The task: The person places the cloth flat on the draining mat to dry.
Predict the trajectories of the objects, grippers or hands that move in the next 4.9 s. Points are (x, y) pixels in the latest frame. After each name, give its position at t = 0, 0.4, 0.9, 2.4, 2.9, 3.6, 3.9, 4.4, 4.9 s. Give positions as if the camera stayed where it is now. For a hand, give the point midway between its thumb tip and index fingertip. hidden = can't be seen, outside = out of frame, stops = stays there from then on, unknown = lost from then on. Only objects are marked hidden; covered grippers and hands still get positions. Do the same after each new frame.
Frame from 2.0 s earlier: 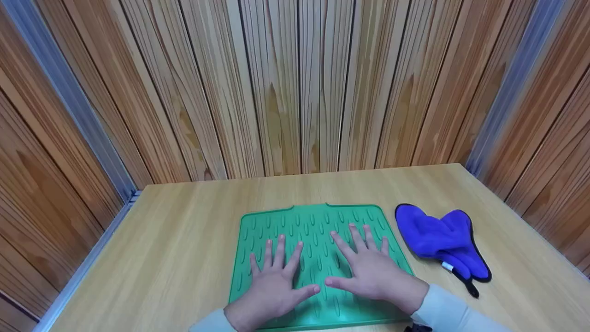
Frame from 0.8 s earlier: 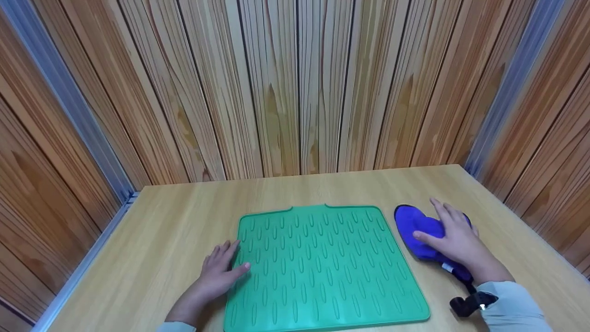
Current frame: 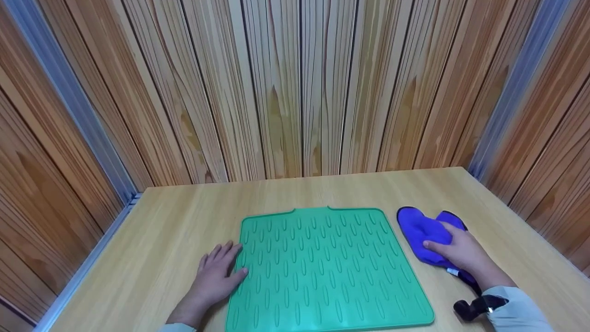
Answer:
blue cloth with black trim: (431, 236) (429, 236) (428, 234) (414, 222) (405, 223) (386, 226) (367, 228) (343, 231) (321, 235)
right hand: (434, 232) (434, 229) (434, 224) (422, 209) (411, 210) (393, 213) (377, 215) (352, 218) (329, 225)

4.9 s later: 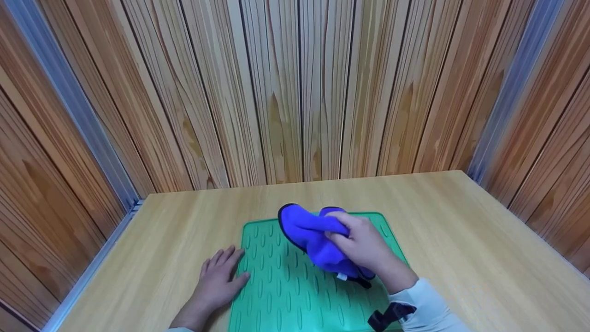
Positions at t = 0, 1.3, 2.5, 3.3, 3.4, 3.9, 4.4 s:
blue cloth with black trim: (320, 238) (306, 262) (316, 262) (313, 252) (310, 248) (311, 252) (313, 255)
left hand: (251, 262) (252, 261) (283, 261) (261, 249) (253, 248) (265, 249) (270, 252)
right hand: (329, 229) (315, 247) (339, 234) (358, 222) (364, 222) (355, 228) (354, 235)

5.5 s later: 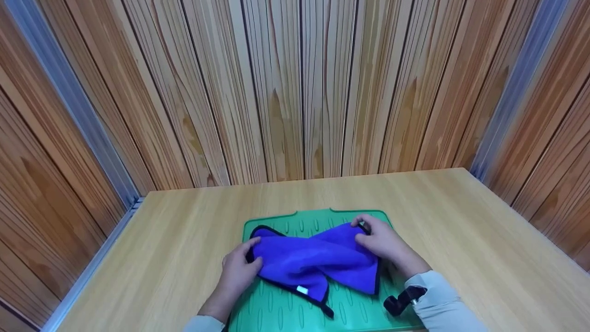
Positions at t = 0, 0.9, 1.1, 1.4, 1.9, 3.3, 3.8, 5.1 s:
left hand: (264, 249) (266, 246) (266, 246) (267, 248) (274, 255) (270, 255) (273, 264) (274, 277)
right hand: (358, 232) (353, 232) (355, 229) (355, 235) (356, 241) (368, 236) (362, 236) (371, 262)

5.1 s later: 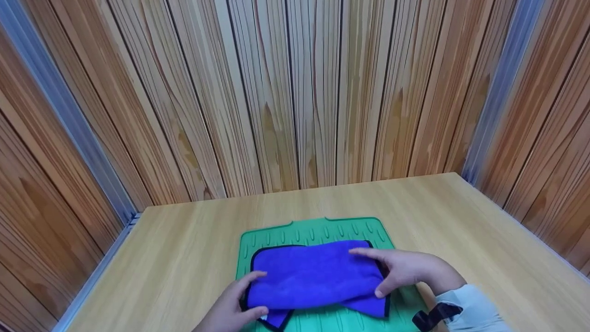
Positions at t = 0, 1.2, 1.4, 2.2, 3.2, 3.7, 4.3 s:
left hand: (271, 288) (264, 262) (266, 258) (269, 257) (268, 275) (272, 291) (271, 288)
right hand: (365, 269) (353, 244) (351, 234) (359, 235) (362, 257) (363, 282) (364, 271)

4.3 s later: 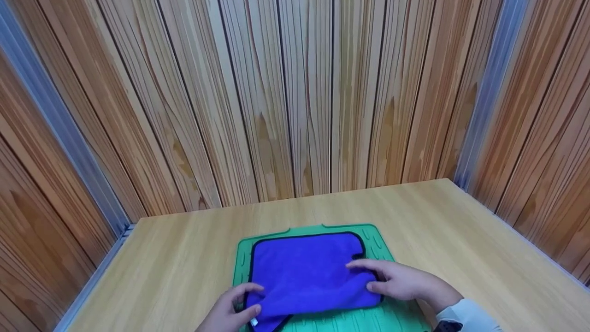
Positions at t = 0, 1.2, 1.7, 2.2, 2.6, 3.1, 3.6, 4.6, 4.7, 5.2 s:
left hand: (267, 297) (263, 307) (264, 302) (258, 296) (259, 299) (259, 291) (263, 269) (264, 304) (265, 308) (257, 311)
right hand: (360, 278) (364, 291) (362, 279) (365, 276) (364, 283) (361, 276) (354, 249) (363, 288) (365, 294) (372, 299)

